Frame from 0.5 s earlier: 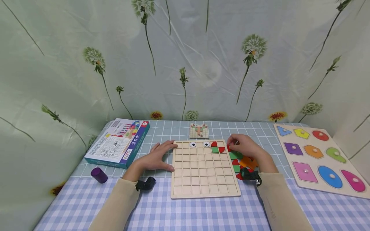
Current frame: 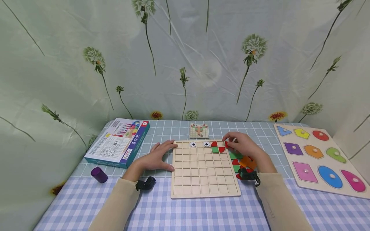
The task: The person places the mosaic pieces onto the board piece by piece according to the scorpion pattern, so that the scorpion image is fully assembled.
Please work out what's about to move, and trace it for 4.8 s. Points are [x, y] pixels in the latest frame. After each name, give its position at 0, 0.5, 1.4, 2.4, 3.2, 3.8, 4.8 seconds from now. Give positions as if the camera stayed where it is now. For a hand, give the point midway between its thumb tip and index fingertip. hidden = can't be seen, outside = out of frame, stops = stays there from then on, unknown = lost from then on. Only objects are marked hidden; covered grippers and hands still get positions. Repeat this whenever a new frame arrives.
red quarter-circle tile: [226, 144] [222, 144] [212, 147] [208, 149] stops
right hand: [224, 143] [220, 145] [210, 147] [207, 149] stops

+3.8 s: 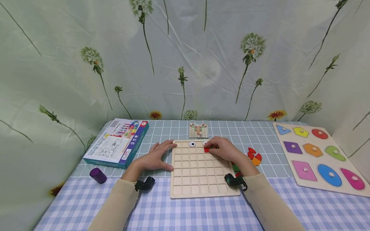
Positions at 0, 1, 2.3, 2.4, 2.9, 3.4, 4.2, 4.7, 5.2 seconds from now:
orange square tile: hidden hidden [245, 159] [245, 159] [245, 159] [245, 159] [246, 156] [241, 153] [233, 145]
right hand: [205, 150] [205, 147] [226, 142] [229, 143] [241, 152] [244, 157] [245, 156] [240, 152] [232, 143]

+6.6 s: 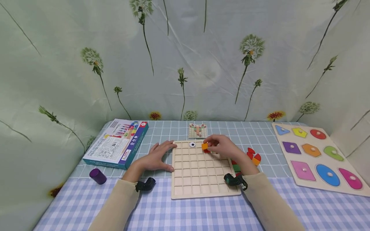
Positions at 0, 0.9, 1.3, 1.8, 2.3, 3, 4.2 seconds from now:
right hand: [205, 147] [201, 150] [201, 149] [203, 148] [210, 142] [206, 151] [220, 142]

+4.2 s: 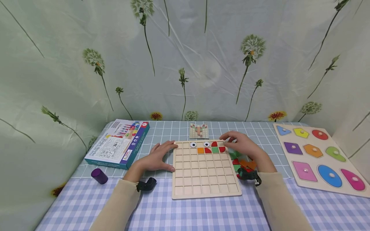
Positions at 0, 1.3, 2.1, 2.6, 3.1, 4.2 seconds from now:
red quarter-circle tile: [252, 151] [252, 151] [252, 150] [252, 148] [247, 144] [207, 147]
right hand: [221, 143] [247, 149] [250, 151] [249, 150] [244, 144] [203, 148]

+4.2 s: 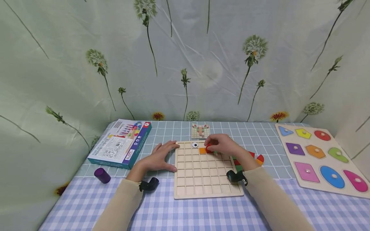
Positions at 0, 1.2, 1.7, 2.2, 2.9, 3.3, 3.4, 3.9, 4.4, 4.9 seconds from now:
red quarter-circle tile: [209, 147] [196, 151] stops
right hand: [205, 148] [193, 150] [193, 151] [193, 152] [198, 151] [210, 148] [214, 146] [229, 145] [236, 150] [238, 153]

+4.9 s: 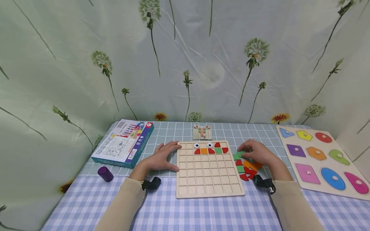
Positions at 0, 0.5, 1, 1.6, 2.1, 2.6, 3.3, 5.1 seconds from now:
green square tile: [241, 154] [241, 152] [237, 149] [229, 147] [219, 150] [215, 155] [212, 157] [212, 157]
right hand: [239, 154] [238, 153] [237, 147] [228, 147] [219, 151] [214, 156] [211, 158] [235, 146]

